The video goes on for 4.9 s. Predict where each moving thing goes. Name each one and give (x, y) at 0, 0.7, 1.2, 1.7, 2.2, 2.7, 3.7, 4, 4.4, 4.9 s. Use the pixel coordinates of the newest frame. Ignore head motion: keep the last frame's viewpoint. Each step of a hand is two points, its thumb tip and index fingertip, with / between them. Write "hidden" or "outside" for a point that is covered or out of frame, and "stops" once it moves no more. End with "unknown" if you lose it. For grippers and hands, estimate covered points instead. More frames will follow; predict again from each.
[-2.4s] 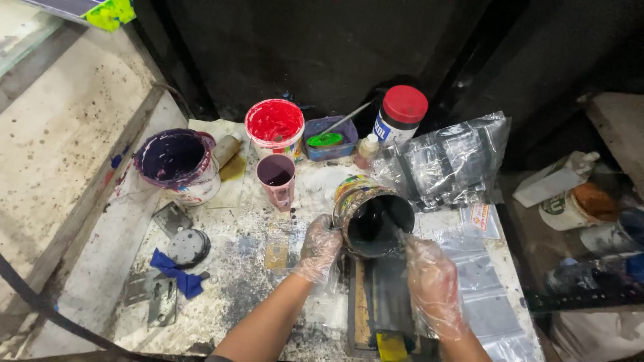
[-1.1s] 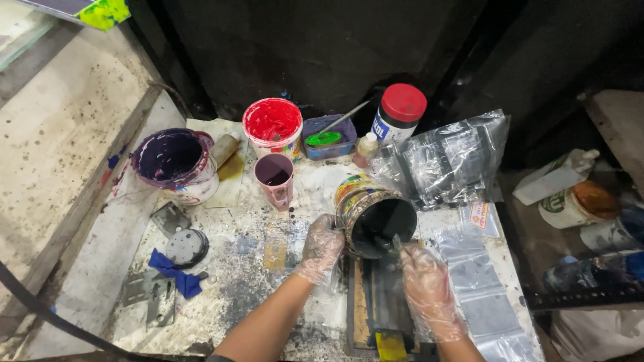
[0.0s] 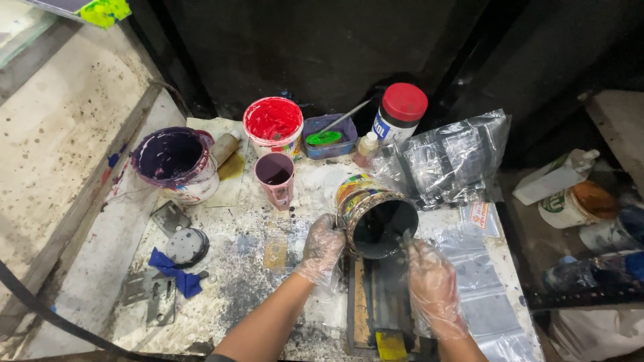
right hand: (415, 252)/(412, 243) (409, 249)/(408, 235) (414, 249)/(409, 242) (408, 252)/(403, 252) (410, 247)/(414, 243) (412, 251)/(408, 245) (411, 251)/(404, 248) (427, 249)/(422, 238) (410, 256)/(405, 252) (419, 258)/(420, 244)

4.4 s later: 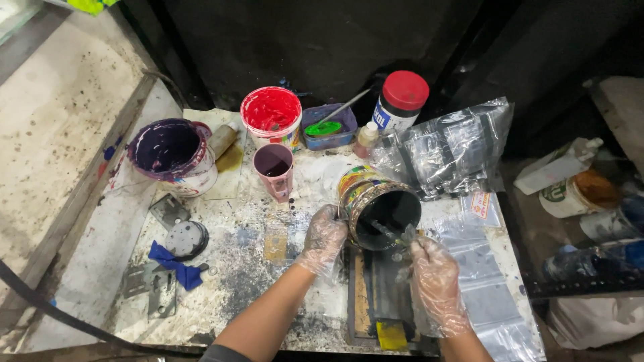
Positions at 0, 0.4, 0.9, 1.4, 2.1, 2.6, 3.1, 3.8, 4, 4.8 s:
paint-stained can of black ink: (379, 209) (382, 210) (380, 207) (382, 205) (376, 201) (374, 201) (375, 187) stops
long ink-coated stirring stick: (394, 236) (411, 224) (397, 231) (402, 226) (408, 229) (415, 233) (435, 281) (425, 287) stops
left hand: (343, 226)/(340, 224) (338, 217)/(330, 224) (343, 217)/(348, 214) (345, 218)/(348, 214) (338, 215)/(343, 211) (334, 218)/(338, 212) (335, 206)/(337, 197) (333, 207)/(336, 198) (337, 206)/(338, 199) (332, 208)/(334, 208)
right hand: (411, 246)/(405, 242) (419, 248)/(420, 234) (420, 229)/(416, 217) (410, 233)/(410, 234) (438, 240)/(432, 240) (464, 254)/(457, 242) (488, 301)/(481, 303) (467, 305)/(459, 302) stops

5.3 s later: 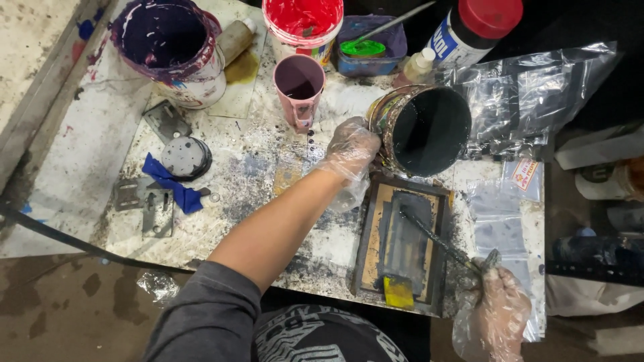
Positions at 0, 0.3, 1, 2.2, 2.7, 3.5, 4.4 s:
paint-stained can of black ink: (421, 130) (420, 131) (420, 132) (419, 133) (419, 134) (421, 144) (420, 141)
long ink-coated stirring stick: (443, 244) (444, 245) (441, 260) (444, 257) (453, 252) (432, 180) (471, 242)
left hand: (366, 146)/(366, 140) (368, 145)/(368, 140) (364, 147)/(366, 141) (365, 147)/(366, 143) (365, 148)/(368, 144) (372, 154)/(377, 148) (367, 154)/(367, 149)
right hand: (488, 271)/(482, 264) (492, 273)/(483, 264) (491, 286)/(486, 282) (499, 290)/(494, 288) (513, 281)/(502, 276) (454, 190)/(453, 187) (536, 277)/(519, 278)

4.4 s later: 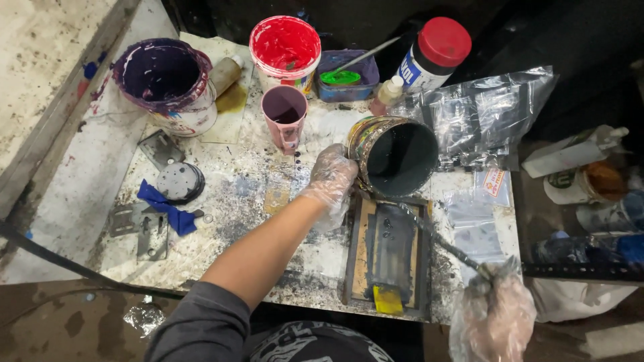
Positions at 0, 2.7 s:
paint-stained can of black ink: (393, 156) (372, 128)
small yellow squeegee: (387, 300) (397, 223)
left hand: (348, 170)/(348, 166) (296, 255)/(334, 255)
right hand: (505, 271)/(491, 274) (406, 230)/(404, 219)

